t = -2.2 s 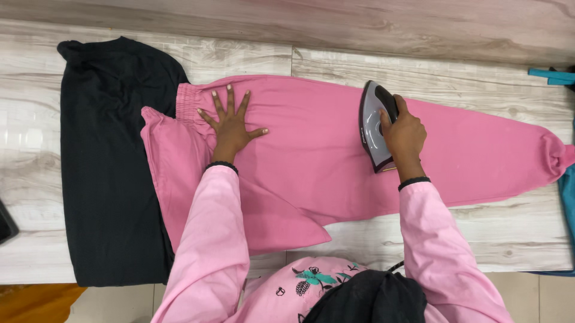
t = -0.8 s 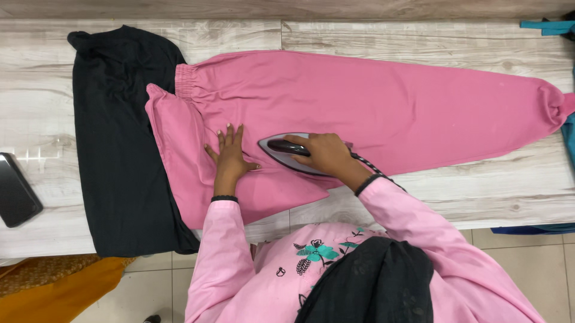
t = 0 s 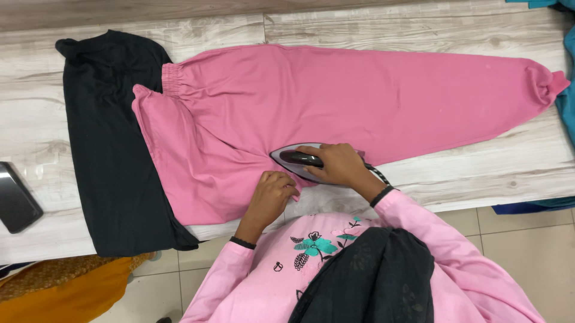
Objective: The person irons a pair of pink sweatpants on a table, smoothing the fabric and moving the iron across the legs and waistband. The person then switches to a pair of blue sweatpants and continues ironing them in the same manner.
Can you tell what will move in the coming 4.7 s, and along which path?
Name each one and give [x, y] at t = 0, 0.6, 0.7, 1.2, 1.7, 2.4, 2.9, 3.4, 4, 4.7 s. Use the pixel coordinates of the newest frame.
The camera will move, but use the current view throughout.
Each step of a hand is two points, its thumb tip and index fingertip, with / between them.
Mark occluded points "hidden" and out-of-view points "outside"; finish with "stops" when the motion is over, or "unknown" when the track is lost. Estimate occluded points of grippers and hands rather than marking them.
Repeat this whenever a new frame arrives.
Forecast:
pink sweatpants: [301, 108] [306, 113] [315, 103] [315, 103] [315, 103] [315, 103] [315, 103] [301, 103] [317, 116] [315, 105]
gray and black iron: [307, 162] [398, 133] [389, 130] [425, 113] [446, 109] [531, 97] outside outside outside outside
left hand: [291, 195]/[295, 197] [296, 180]/[294, 173] [298, 159]/[295, 149] [318, 164]/[309, 108] [357, 149]/[346, 98] [375, 161]/[370, 107] [359, 168]/[356, 144] [271, 188]/[275, 182] [276, 134]/[265, 128] [267, 134]/[261, 131]
right hand: [307, 170]/[299, 147] [388, 121]/[400, 106] [380, 119]/[391, 104] [421, 103]/[435, 86] [436, 103]/[447, 84] [533, 82]/[552, 74] [568, 133]/outside [546, 152]/outside [475, 180]/[501, 174] [325, 176]/[329, 134]

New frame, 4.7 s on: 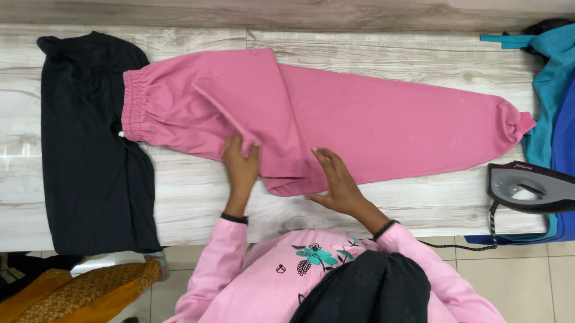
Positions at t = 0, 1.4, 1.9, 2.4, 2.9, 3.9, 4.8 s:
pink sweatpants: [310, 121] [321, 120] [321, 123] [324, 128] [305, 131] stops
gray and black iron: [530, 188] [530, 188] [530, 188] [530, 188] [530, 188] [555, 189] [335, 134]
left hand: [259, 145]/[253, 140] [269, 182]/[284, 158] [268, 181]/[279, 159] [265, 195]/[286, 173] [260, 198]/[282, 179] [278, 169]/[272, 155] [292, 163]/[275, 127]
right hand: [311, 192]/[319, 152] [500, 114]/[493, 103] [482, 151]/[518, 141] [474, 173]/[517, 157] [478, 175]/[500, 151] [510, 194]/[546, 196] [337, 134]/[347, 113]

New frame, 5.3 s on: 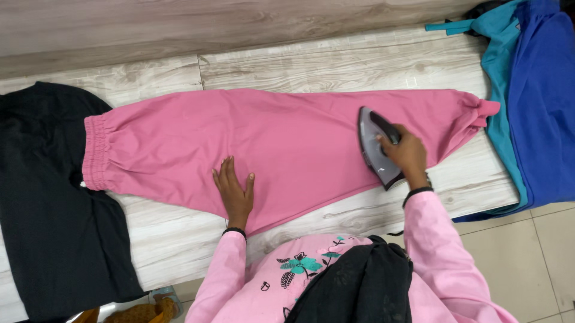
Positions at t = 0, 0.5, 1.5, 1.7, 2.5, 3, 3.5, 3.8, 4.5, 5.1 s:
gray and black iron: [379, 146] [321, 134] [337, 167] [384, 154] [462, 137] [456, 133] [467, 129] [460, 150] [411, 157] [355, 171]
left hand: [253, 174]/[231, 158] [258, 174]/[240, 156] [259, 170]/[244, 153] [259, 170]/[244, 153] [356, 172]/[352, 149] [355, 172]/[350, 149] [353, 174]/[349, 151] [350, 186]/[348, 161] [328, 195]/[324, 173] [310, 213]/[312, 192]
right hand: [375, 138]/[388, 129] [316, 129]/[326, 112] [330, 169]/[337, 148] [376, 149]/[389, 135] [469, 116]/[479, 122] [469, 115]/[484, 118] [467, 114]/[481, 108] [452, 144]/[456, 124] [400, 150]/[404, 129] [348, 165]/[344, 140]

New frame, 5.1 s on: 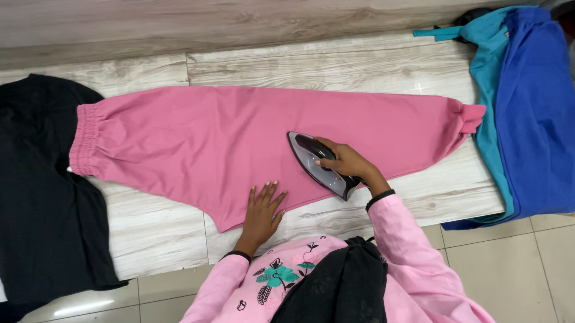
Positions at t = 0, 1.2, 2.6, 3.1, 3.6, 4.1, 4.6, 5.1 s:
gray and black iron: [322, 165] [273, 131] [204, 156] [123, 183] [157, 195] [140, 189] [222, 211] [128, 161]
left hand: [284, 210]/[286, 189] [253, 232]/[256, 219] [104, 186]/[93, 190] [84, 177]/[81, 173] [78, 179]/[76, 176] [76, 179]/[73, 174] [80, 178]/[72, 178] [122, 175]/[98, 163]
right hand: [318, 160]/[316, 135] [264, 117]/[276, 102] [203, 164]/[206, 134] [120, 190]/[106, 165] [159, 203]/[143, 178] [141, 197]/[126, 172] [232, 221]/[209, 202] [127, 164]/[113, 141]

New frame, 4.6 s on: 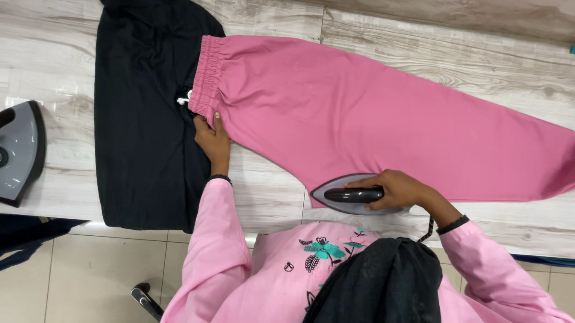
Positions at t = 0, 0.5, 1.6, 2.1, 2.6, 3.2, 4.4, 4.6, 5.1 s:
gray and black iron: [358, 194] [281, 118] [291, 80] [343, 80] [321, 157] [343, 109] [405, 156] [467, 162] [466, 172]
left hand: [218, 114]/[208, 111] [257, 123]/[239, 104] [254, 122]/[239, 102] [255, 123]/[240, 103] [254, 122]/[241, 103] [312, 92]/[309, 67] [360, 164]/[352, 137] [360, 163]/[352, 136] [372, 171]/[360, 151]
right hand: [367, 208]/[344, 180] [280, 116]/[272, 87] [284, 64]/[287, 35] [343, 61]/[357, 39] [334, 154]/[329, 125] [360, 92]/[373, 71] [461, 161]/[475, 140] [535, 163]/[553, 150] [552, 180]/[565, 163]

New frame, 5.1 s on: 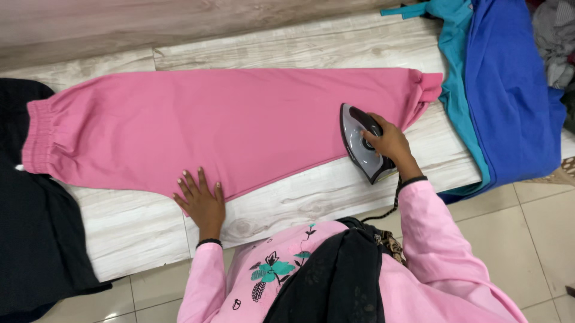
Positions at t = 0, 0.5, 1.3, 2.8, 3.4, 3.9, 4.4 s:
pink sweatpants: [211, 130] [211, 130] [238, 118] [8, 227] [17, 202] [29, 192] [36, 189]
gray and black iron: [364, 142] [419, 136] [455, 146] stops
left hand: [219, 183]/[200, 169] [219, 182]/[184, 185] [187, 161]/[181, 160] outside [36, 186]/[14, 169] [33, 184]/[7, 168] [38, 183]/[2, 169]
right hand: [365, 133]/[373, 114] [434, 143]/[439, 128] [446, 148]/[471, 144] outside [27, 169]/[12, 138] [39, 83]/[70, 66] [32, 80]/[57, 66]

